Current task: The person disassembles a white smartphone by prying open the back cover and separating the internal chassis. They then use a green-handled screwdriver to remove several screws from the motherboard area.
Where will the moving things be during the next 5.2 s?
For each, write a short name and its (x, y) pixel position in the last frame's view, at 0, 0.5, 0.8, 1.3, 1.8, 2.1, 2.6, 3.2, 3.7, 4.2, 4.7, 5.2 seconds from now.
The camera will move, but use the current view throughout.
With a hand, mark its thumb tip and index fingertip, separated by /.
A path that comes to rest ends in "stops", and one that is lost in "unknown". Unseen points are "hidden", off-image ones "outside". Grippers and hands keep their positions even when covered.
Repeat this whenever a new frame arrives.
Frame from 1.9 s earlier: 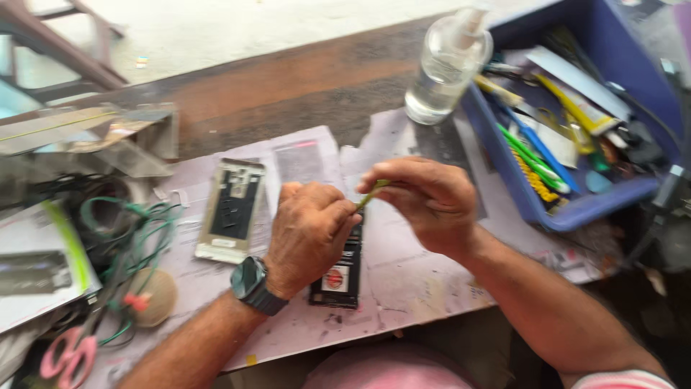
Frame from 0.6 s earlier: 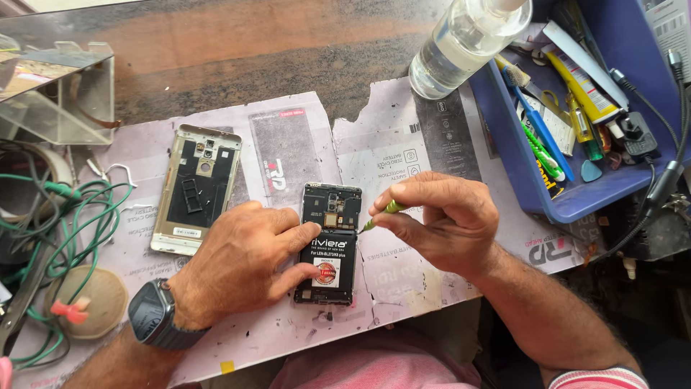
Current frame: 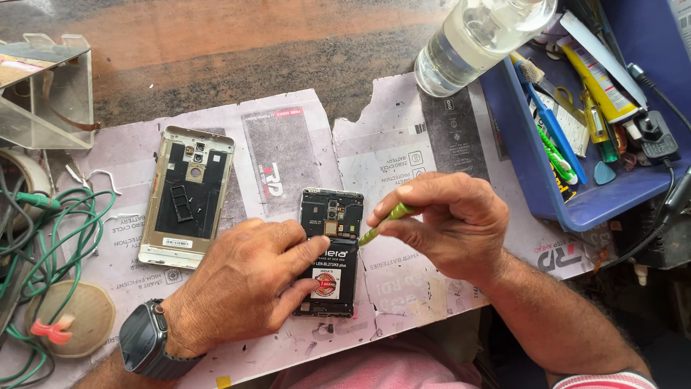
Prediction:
green-handled screwdriver: (389, 218) (392, 204) (394, 213) (367, 281) (361, 275) (367, 273) (375, 265) (377, 259) (361, 202) (374, 190) (334, 229) (327, 226)
left hand: (311, 288)/(326, 242) (313, 287)/(322, 251) (317, 287)/(320, 251) (312, 293)/(319, 260) (315, 295)/(321, 258) (315, 295)/(319, 260) (314, 297)/(317, 241) (316, 296)/(318, 242) (313, 296)/(313, 239) (313, 293)/(310, 223) (309, 294)/(296, 244) (312, 296)/(290, 259)
right hand: (392, 234)/(407, 193) (397, 216)/(413, 181) (398, 223)/(424, 185) (380, 307)/(417, 310) (365, 300)/(411, 307) (374, 294)/(412, 292) (382, 278)/(415, 268) (379, 269)/(412, 256) (372, 225)/(361, 200) (361, 211)/(357, 186) (342, 257)/(311, 218) (334, 246)/(304, 201)

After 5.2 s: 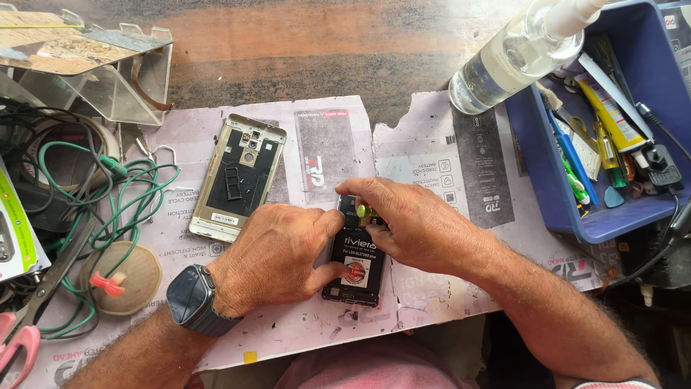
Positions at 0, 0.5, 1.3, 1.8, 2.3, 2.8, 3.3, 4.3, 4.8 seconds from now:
green-handled screwdriver: (362, 212) (360, 211) (366, 207) (412, 254) (378, 279) (382, 275) (385, 271) (389, 270) (384, 266)
left hand: (342, 275)/(326, 238) (341, 273)/(333, 232) (340, 273)/(340, 228) (341, 272)/(334, 240) (345, 276)/(338, 240) (345, 277)/(352, 227) (345, 276)/(365, 220) (343, 274)/(363, 204) (339, 276)/(353, 212)
right hand: (366, 231)/(343, 187) (369, 234)/(344, 201) (369, 230)/(361, 212) (408, 288)/(398, 260) (381, 314)/(378, 292) (391, 308)/(380, 289) (393, 302)/(382, 284) (389, 302)/(387, 285) (394, 307)/(383, 282)

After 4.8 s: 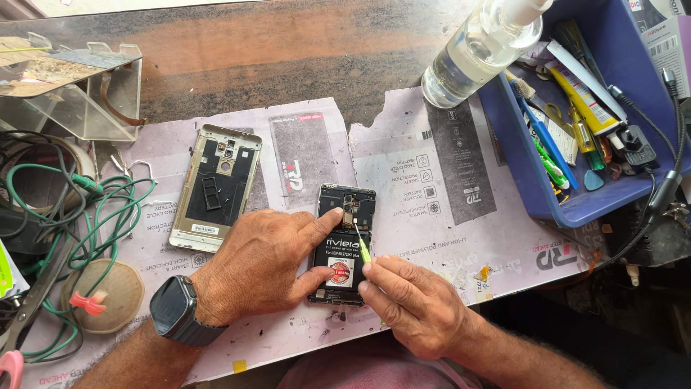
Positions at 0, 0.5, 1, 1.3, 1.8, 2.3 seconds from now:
green-handled screwdriver: (369, 264) (381, 270) (393, 258) (393, 264) (394, 257) (398, 257)
left hand: (325, 276)/(334, 212) (330, 274)/(334, 213) (338, 231)/(341, 215) (344, 227)/(345, 212) (334, 234)/(345, 218) (333, 232)/(342, 216)
right hand: (382, 303)/(368, 280) (381, 297)/(383, 280) (383, 279)/(393, 264) (385, 282)/(394, 266) (388, 277)/(397, 260) (396, 273)/(403, 257)

